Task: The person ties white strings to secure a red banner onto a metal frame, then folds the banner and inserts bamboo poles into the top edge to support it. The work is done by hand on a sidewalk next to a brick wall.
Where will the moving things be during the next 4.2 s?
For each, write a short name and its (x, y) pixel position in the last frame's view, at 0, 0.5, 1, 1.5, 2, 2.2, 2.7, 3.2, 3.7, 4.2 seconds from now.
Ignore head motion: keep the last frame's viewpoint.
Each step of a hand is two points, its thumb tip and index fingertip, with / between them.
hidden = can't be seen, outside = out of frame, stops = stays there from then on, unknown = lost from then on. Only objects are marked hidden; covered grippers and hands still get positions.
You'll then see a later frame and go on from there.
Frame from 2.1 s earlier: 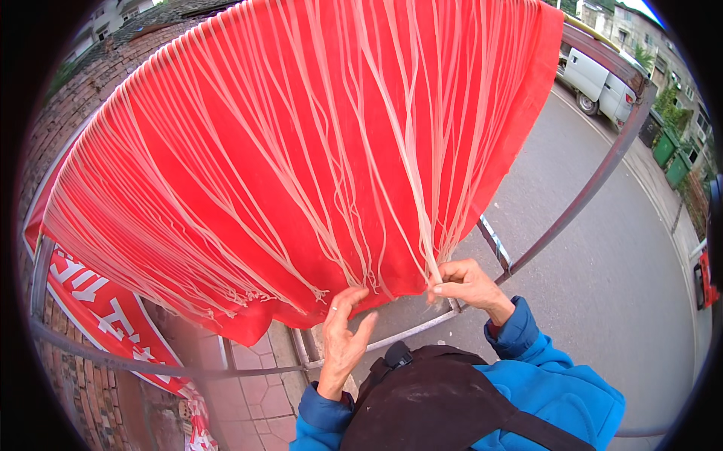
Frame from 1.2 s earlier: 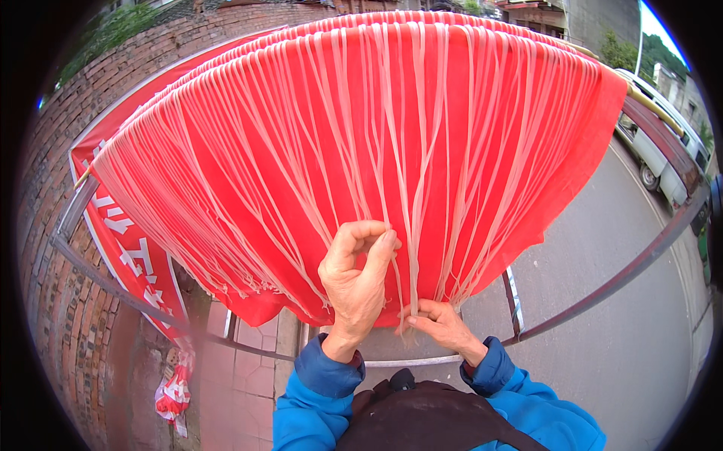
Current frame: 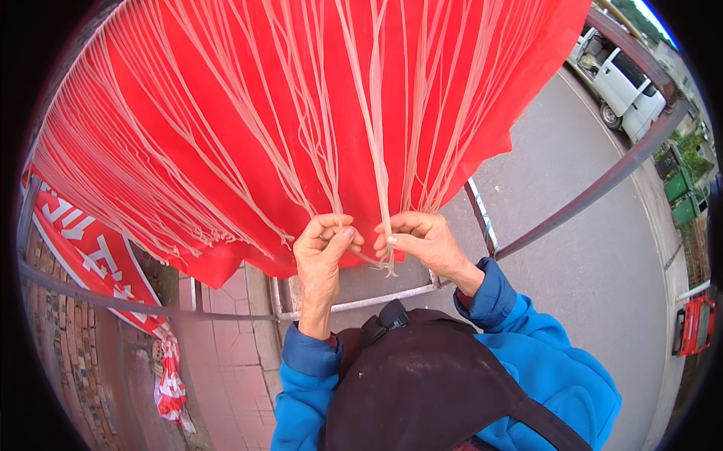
bunch of thin white strings: (380, 163) (389, 156) (363, 152) (366, 120) (376, 101) (368, 106) (363, 138) (342, 147) (340, 146) (308, 152)
left hand: (349, 226)/(349, 217) (344, 250)/(341, 239) (391, 222)/(380, 206) (393, 226)/(389, 209) (373, 111)/(367, 102) (342, 116)/(344, 108) (371, 168)/(368, 151) (361, 199)/(360, 183) (356, 219)/(358, 207) (321, 242)/(324, 231)
right hand: (388, 235)/(377, 229) (408, 226)/(395, 229) (394, 262)/(379, 252) (385, 152)/(362, 146) (389, 136)/(373, 139) (406, 129)/(388, 132) (383, 166)/(371, 158) (393, 184)/(390, 182) (382, 216)/(376, 215) (415, 206)/(412, 204)

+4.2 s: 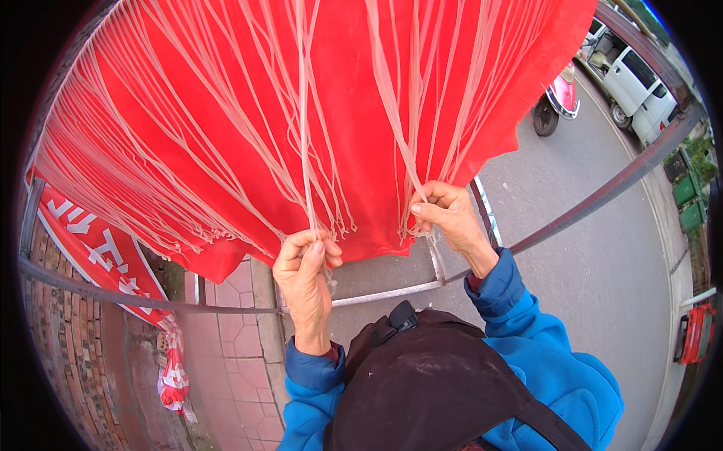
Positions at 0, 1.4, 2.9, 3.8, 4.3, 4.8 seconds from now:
bunch of thin white strings: (305, 152) (326, 72) (328, 140) (291, 161) (343, 145) (347, 144)
left hand: (317, 243)/(320, 232) (310, 39)/(324, 44) (343, 198)/(342, 189) (297, 241)/(297, 234) (369, 265)/(375, 258) (381, 258)/(379, 249)
right hand: (414, 207)/(412, 204) (352, 68)/(334, 78) (377, 173)/(363, 178) (434, 213)/(431, 216) (450, 205)/(452, 174) (376, 217)/(364, 210)

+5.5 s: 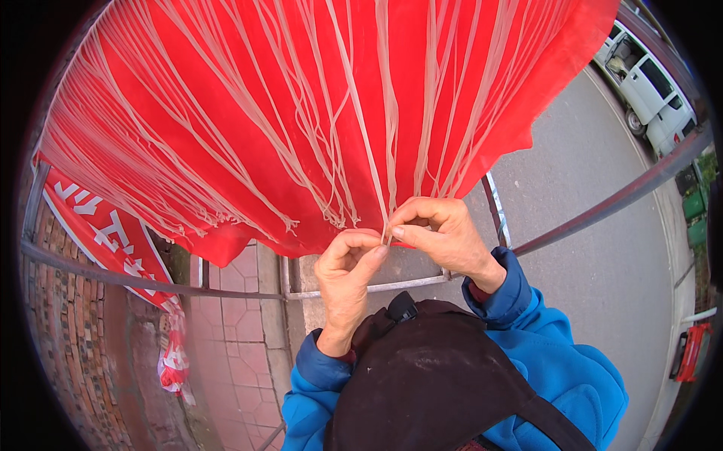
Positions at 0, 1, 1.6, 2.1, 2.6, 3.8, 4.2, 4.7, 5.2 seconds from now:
bunch of thin white strings: (367, 147) (265, 68) (336, 130) (328, 145) (323, 154) stops
bunch of thin white strings: (391, 113) (391, 113) (391, 113) (391, 113) (391, 113) (385, 158) (382, 154) (383, 140) (383, 140)
bunch of thin white strings: (429, 113) (429, 113) (429, 113) (429, 113) (429, 113) (429, 113) (423, 140) (422, 150) (431, 152)
left hand: (382, 248)/(376, 240) (231, 272)/(234, 268) (371, 253)/(376, 245) (345, 248)/(352, 234) (357, 241)/(354, 229) (386, 256)/(386, 250) (374, 256)/(368, 240) (392, 243)/(390, 235) (379, 258)/(376, 253)
right hand: (397, 231)/(389, 231) (545, 188)/(536, 193) (371, 289)/(367, 283) (368, 316)/(365, 307) (399, 227)/(395, 211) (390, 253)/(383, 247) (420, 224)/(414, 219) (397, 242)/(392, 238) (375, 260)/(377, 261)

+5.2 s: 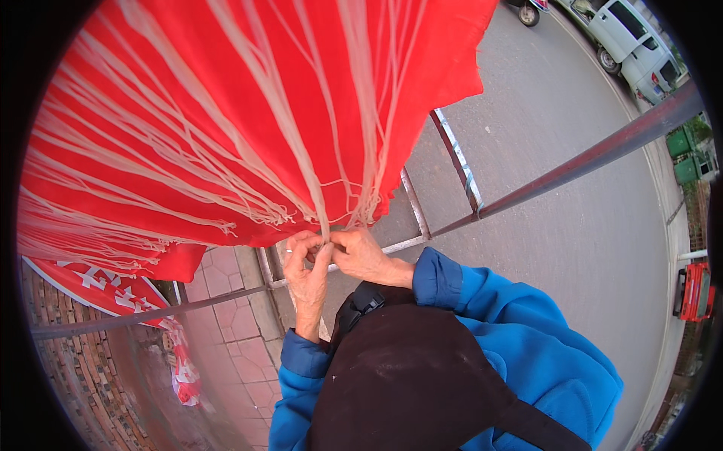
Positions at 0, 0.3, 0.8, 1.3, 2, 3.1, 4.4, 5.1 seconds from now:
bunch of thin white strings: (296, 141) (279, 137) (264, 142) (236, 152) (244, 149) (260, 174) (284, 153) (318, 156)
bunch of thin white strings: (371, 130) (371, 130) (371, 130) (371, 130) (371, 130) hidden (389, 130) (373, 125)
left hand: (326, 246)/(322, 241) (303, 252)/(303, 248) (298, 263)/(296, 260) (286, 267)/(284, 264) (288, 266)/(289, 264) (296, 267)/(295, 265) (294, 257)/(295, 253) (366, 256)/(360, 246)
right hand: (324, 247)/(328, 248) (319, 260)/(321, 258) (380, 236)/(381, 209) (370, 261)/(358, 246) (377, 183)/(377, 177) (323, 233)/(331, 228) (390, 209)/(383, 213) (373, 256)/(369, 256)

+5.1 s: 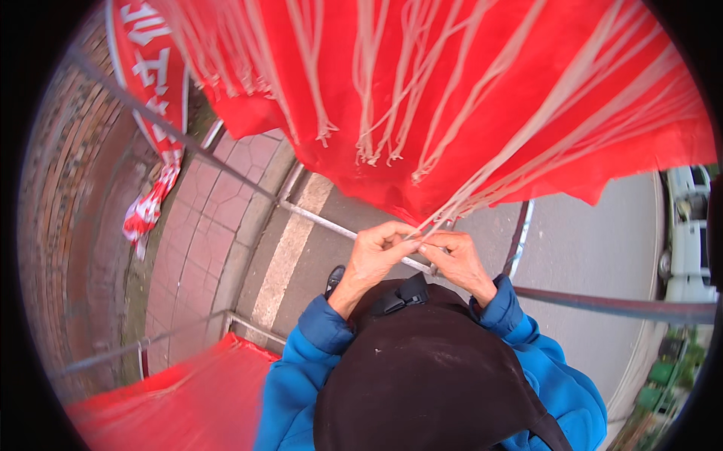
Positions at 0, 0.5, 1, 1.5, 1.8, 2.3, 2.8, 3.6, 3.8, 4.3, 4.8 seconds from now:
bunch of thin white strings: (514, 147) (494, 140) (487, 141) (505, 131) (508, 136) (422, 147) (437, 162) (461, 146) (458, 149) (462, 151) (465, 151)
bunch of thin white strings: (548, 163) (517, 191) (513, 201) (528, 177) (528, 168) stops
left hand: (414, 244)/(416, 232) (402, 260)/(397, 254) (399, 271)/(395, 267) (430, 259)/(426, 258) (408, 258)/(407, 256) (306, 261)/(304, 260) (352, 263)/(353, 260) (426, 245)/(425, 243) (428, 249)/(425, 245) (428, 257)/(425, 255) (425, 254)/(423, 251)
right hand: (420, 249)/(415, 246) (412, 254)/(410, 256) (412, 258)/(412, 261) (448, 244)/(438, 240) (457, 240)/(446, 239) (491, 235)/(480, 232) (463, 252)/(454, 246) (430, 255)/(420, 256) (429, 256)/(419, 254) (433, 256)/(427, 250) (440, 247)/(436, 244)

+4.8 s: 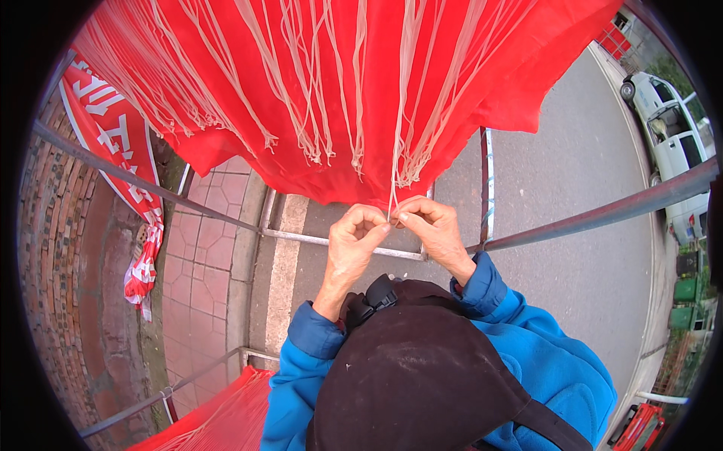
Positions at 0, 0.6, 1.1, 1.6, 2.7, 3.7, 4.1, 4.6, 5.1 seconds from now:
bunch of thin white strings: (400, 124) (427, 119) (437, 92) (403, 103) (401, 110) (396, 122) (397, 128) (394, 116) (394, 116)
bunch of thin white strings: (443, 107) (443, 107) (443, 107) (443, 107) (446, 114) (460, 115) (460, 119) (449, 123) (448, 122)
left hand: (388, 226)/(384, 224) (355, 220)/(351, 222) (326, 213)/(324, 210) (356, 209)/(356, 203) (398, 201)/(394, 198) (358, 200)/(359, 198) (361, 208)/(361, 204) (381, 218)/(379, 215) (395, 210)/(388, 198)
right hand: (400, 216)/(396, 216) (458, 210)/(451, 211) (520, 209)/(511, 212) (415, 232)/(414, 224) (411, 189)/(407, 180) (431, 192)/(427, 186) (429, 199)/(425, 190) (393, 206)/(396, 185) (397, 216)/(392, 204)

